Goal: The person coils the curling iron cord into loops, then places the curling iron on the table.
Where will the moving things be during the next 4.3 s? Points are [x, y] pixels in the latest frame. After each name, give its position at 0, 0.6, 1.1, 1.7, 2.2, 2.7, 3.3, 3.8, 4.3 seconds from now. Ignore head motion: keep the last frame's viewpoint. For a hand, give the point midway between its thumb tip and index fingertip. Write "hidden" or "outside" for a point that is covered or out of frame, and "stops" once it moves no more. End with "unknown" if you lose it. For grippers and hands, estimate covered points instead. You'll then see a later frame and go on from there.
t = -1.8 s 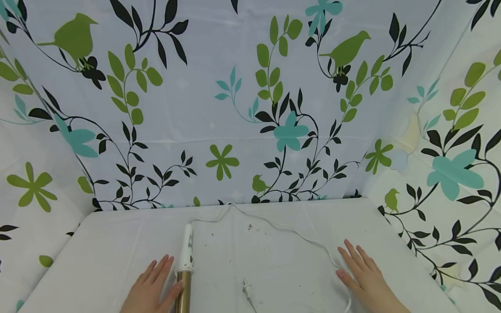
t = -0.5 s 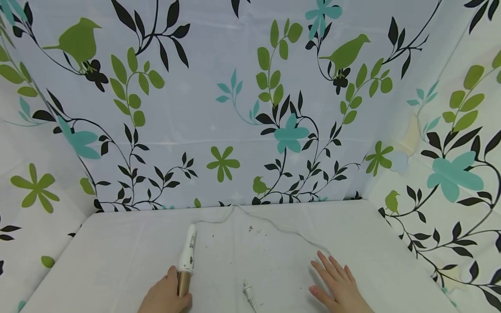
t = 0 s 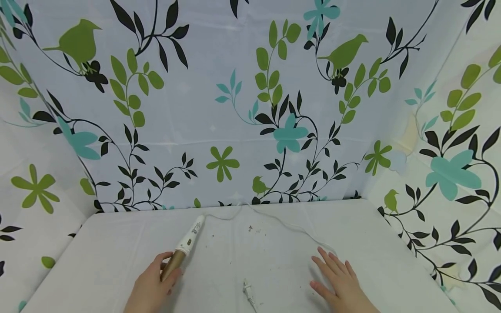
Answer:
white and gold curling iron with cord: [184, 248] [196, 229] [217, 230] [227, 236] [220, 236] [220, 228] [228, 237] [234, 237] [229, 231]
left hand: [175, 261] [179, 239] [194, 236] [200, 238] [191, 236] [192, 229] [201, 238] [207, 240] [203, 236]
right hand: [306, 270] [300, 256] [289, 238] [281, 228] [273, 238] [266, 251] [275, 248] [276, 237] [269, 229]

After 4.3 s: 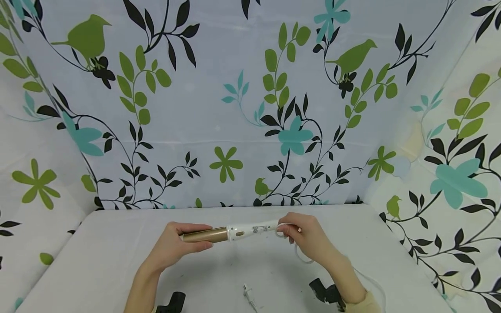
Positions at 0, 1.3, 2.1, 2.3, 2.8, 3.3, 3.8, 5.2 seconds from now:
white and gold curling iron with cord: [233, 233] [231, 239] [235, 233] [233, 230] [227, 218] [233, 223] [240, 237] [234, 234]
left hand: [206, 237] [203, 239] [207, 231] [206, 229] [201, 221] [206, 224] [212, 236] [207, 231]
right hand: [273, 231] [271, 221] [270, 238] [270, 241] [267, 248] [270, 249] [284, 235] [274, 238]

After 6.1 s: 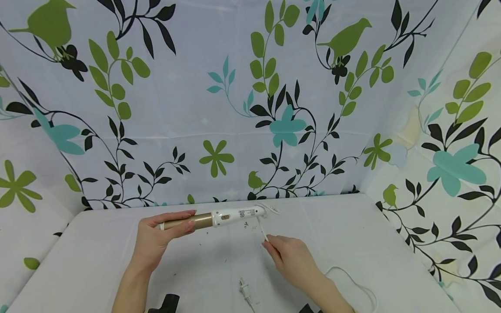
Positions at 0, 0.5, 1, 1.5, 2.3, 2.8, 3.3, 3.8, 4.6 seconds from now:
white and gold curling iron with cord: [217, 218] [219, 221] [222, 223] [224, 226] [228, 239] [229, 249] [228, 252] [227, 246] [227, 233]
left hand: [189, 219] [190, 220] [194, 222] [197, 224] [200, 235] [200, 242] [197, 244] [197, 238] [196, 229]
right hand: [261, 247] [263, 248] [268, 242] [270, 236] [278, 232] [277, 234] [274, 232] [268, 231] [257, 242]

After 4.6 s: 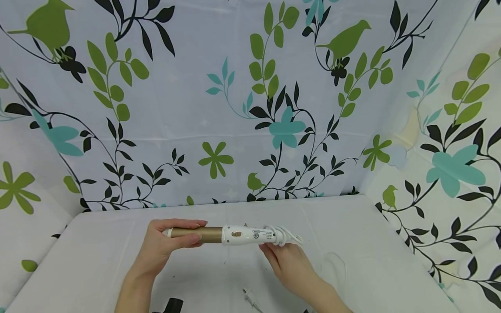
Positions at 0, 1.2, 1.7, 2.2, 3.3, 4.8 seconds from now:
white and gold curling iron with cord: [227, 235] [217, 217] [219, 219] [223, 221] [233, 239] [227, 258]
left hand: [196, 231] [186, 217] [188, 218] [193, 220] [205, 236] [196, 249]
right hand: [257, 244] [260, 248] [267, 250] [267, 242] [272, 238] [275, 234]

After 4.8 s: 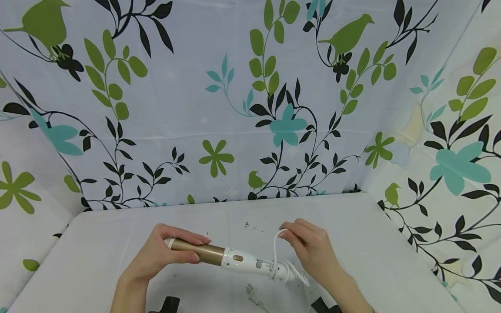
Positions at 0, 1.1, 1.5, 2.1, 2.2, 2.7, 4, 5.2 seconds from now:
white and gold curling iron with cord: [228, 258] [229, 252] [233, 243] [225, 224] [224, 224] [219, 219] [231, 232] [232, 249]
left hand: [196, 248] [196, 242] [200, 238] [194, 224] [193, 222] [188, 219] [201, 229] [200, 240]
right hand: [276, 233] [255, 250] [257, 244] [253, 249] [253, 252] [255, 252] [276, 242] [285, 236]

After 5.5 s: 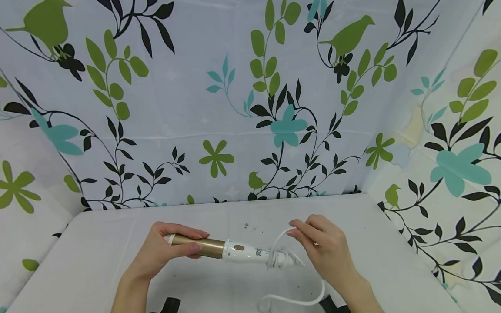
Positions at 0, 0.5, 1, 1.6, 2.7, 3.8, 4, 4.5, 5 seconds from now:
white and gold curling iron with cord: [229, 250] [226, 253] [226, 248] [227, 242] [224, 224] [225, 223] [226, 224] [227, 226] [229, 230]
left hand: [196, 241] [194, 241] [192, 238] [193, 234] [191, 221] [191, 220] [194, 220] [195, 224] [197, 226]
right hand: [286, 231] [278, 235] [265, 242] [259, 256] [253, 254] [245, 265] [247, 261] [261, 252] [276, 239]

